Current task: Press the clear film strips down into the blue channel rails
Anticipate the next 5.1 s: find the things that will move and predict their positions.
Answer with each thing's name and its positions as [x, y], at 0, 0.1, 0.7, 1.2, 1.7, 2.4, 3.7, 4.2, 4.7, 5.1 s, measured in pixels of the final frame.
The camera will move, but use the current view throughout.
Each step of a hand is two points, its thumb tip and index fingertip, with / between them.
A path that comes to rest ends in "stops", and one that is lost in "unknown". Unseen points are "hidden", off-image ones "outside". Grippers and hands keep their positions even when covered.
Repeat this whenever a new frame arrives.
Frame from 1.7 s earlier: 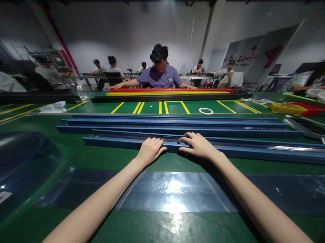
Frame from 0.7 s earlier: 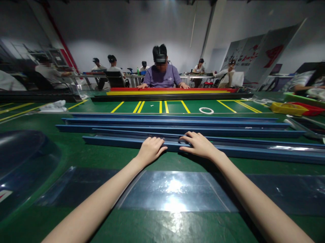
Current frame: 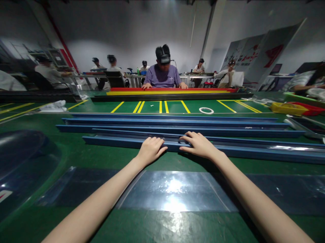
blue channel rail: [203, 146] [203, 146] [204, 146] [203, 146] [203, 146] [203, 146] [203, 146] [203, 146] [206, 146] [212, 146]
right hand: [180, 149]/[180, 141] [180, 149]/[180, 141] [180, 149]/[182, 142] [180, 149]/[183, 143] [180, 149]/[184, 144] [180, 149]/[185, 144] [180, 149]/[184, 144] [180, 149]/[184, 144] [184, 149]/[183, 134] [194, 151]/[190, 137]

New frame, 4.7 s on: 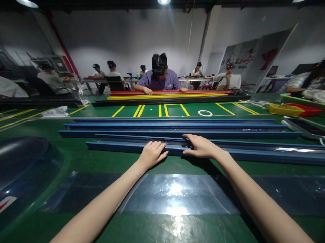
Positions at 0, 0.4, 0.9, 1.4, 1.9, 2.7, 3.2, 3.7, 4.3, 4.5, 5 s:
blue channel rail: [205, 148] [211, 149] [214, 151] [213, 150] [212, 150] [212, 150] [211, 149] [207, 150] [198, 156] [198, 157] [187, 158]
left hand: [167, 152]/[165, 147] [167, 151]/[162, 148] [168, 151]/[160, 151] [168, 152]/[160, 151] [168, 152]/[160, 151] [169, 152]/[161, 151] [169, 152]/[162, 150] [161, 154]/[156, 151] [139, 159]/[133, 157] [136, 162]/[130, 159] [123, 162]/[117, 158]
right hand: [183, 152]/[183, 137] [194, 154]/[190, 140] [199, 154]/[194, 141] [186, 155]/[185, 138] [178, 153]/[178, 140] [178, 153]/[178, 140] [178, 152]/[178, 141] [180, 153]/[179, 142] [183, 159]/[180, 146] [182, 161]/[180, 147] [154, 162]/[155, 147]

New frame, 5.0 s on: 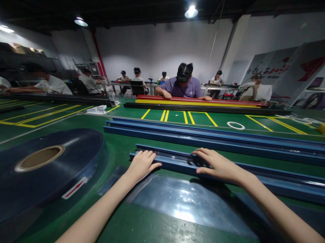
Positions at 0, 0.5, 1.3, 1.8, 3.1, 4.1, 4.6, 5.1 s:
blue channel rail: [235, 173] [230, 172] [232, 174] [230, 173] [227, 173] [250, 175] [263, 179] [248, 169]
left hand: [161, 164]/[154, 159] [161, 164]/[153, 159] [161, 164]/[153, 160] [161, 164]/[156, 157] [147, 149]/[144, 157] [202, 167]/[197, 157] [228, 182]/[216, 157] [201, 167]/[195, 149]
right hand: [197, 171]/[192, 154] [181, 174]/[176, 158] [180, 172]/[177, 158] [180, 172]/[176, 158] [181, 171]/[176, 159] [211, 157]/[208, 156] [240, 167]/[236, 161] [240, 173]/[236, 156]

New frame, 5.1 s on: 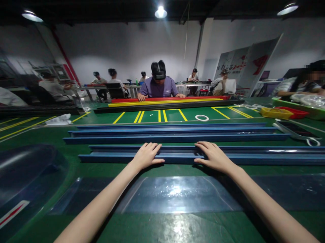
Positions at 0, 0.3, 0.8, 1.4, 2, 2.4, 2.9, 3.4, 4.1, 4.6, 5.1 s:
blue channel rail: [201, 155] [192, 151] [182, 148] [175, 150] [176, 147] [178, 147] [177, 148] [176, 146] [175, 141] [173, 137] [172, 138]
left hand: [164, 161]/[161, 146] [147, 156]/[147, 142] [130, 148]/[130, 139] [134, 144]/[134, 141] [150, 142]/[147, 138] [161, 146]/[157, 145] [151, 148]/[147, 150] [143, 146]/[143, 139] [141, 140]/[142, 133] [141, 133]/[141, 126] [162, 126]/[160, 121]
right hand: [195, 159]/[194, 145] [196, 156]/[195, 142] [183, 152]/[184, 140] [168, 154]/[173, 142] [185, 151]/[186, 139] [195, 150]/[195, 138] [186, 151]/[188, 140] [178, 148]/[180, 130] [173, 142]/[176, 130] [175, 134]/[176, 127] [183, 125]/[183, 120]

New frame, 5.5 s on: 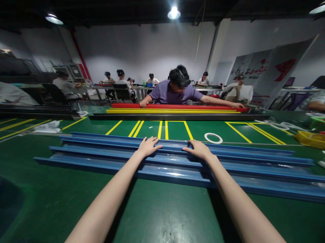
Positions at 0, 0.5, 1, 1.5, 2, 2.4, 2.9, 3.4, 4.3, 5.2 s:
blue channel rail: [168, 146] [168, 144] [165, 141] [171, 166] [186, 190] [185, 194] [174, 196] [146, 191] [116, 187] [83, 188]
left hand: [162, 146]/[160, 140] [162, 144]/[160, 137] [154, 144]/[153, 132] [162, 182]/[159, 158] [176, 205]/[170, 175] [174, 207]/[168, 178] [155, 207]/[153, 179] [113, 195]/[119, 174] [162, 191]/[162, 183] [124, 181]/[129, 174]
right hand: [183, 148]/[188, 143] [184, 147]/[188, 142] [184, 147]/[190, 139] [202, 186]/[206, 165] [221, 207]/[222, 185] [215, 211]/[217, 189] [198, 213]/[202, 188] [221, 207]/[218, 197] [173, 186]/[174, 190] [209, 192]/[211, 194]

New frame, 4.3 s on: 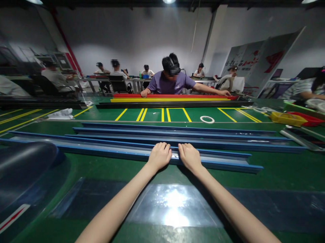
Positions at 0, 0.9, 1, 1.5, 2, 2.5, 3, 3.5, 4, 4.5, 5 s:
blue channel rail: [137, 150] [117, 148] [117, 148] [121, 150] [123, 152] [124, 152] stops
clear film strip: [172, 205] [172, 205] [172, 205] [172, 205] [172, 205] [172, 205] [183, 207] [183, 203] [182, 195] [181, 180] [181, 158]
left hand: [171, 150]/[170, 147] [143, 146]/[145, 143] [149, 146]/[150, 142] [174, 154]/[175, 149] [175, 155]/[174, 152] [175, 154]/[173, 152] [175, 155]/[173, 153] [176, 155]/[175, 153] [185, 172]/[178, 175] [175, 164]/[164, 164] [151, 146]/[145, 148]
right hand: [179, 145]/[179, 150] [203, 148]/[204, 151] [203, 147]/[204, 150] [205, 148]/[204, 150] [206, 151]/[204, 150] [200, 161]/[199, 160] [203, 198]/[199, 186] [202, 191]/[201, 186] [203, 180]/[202, 181] [219, 160]/[213, 160] [224, 149]/[222, 147]

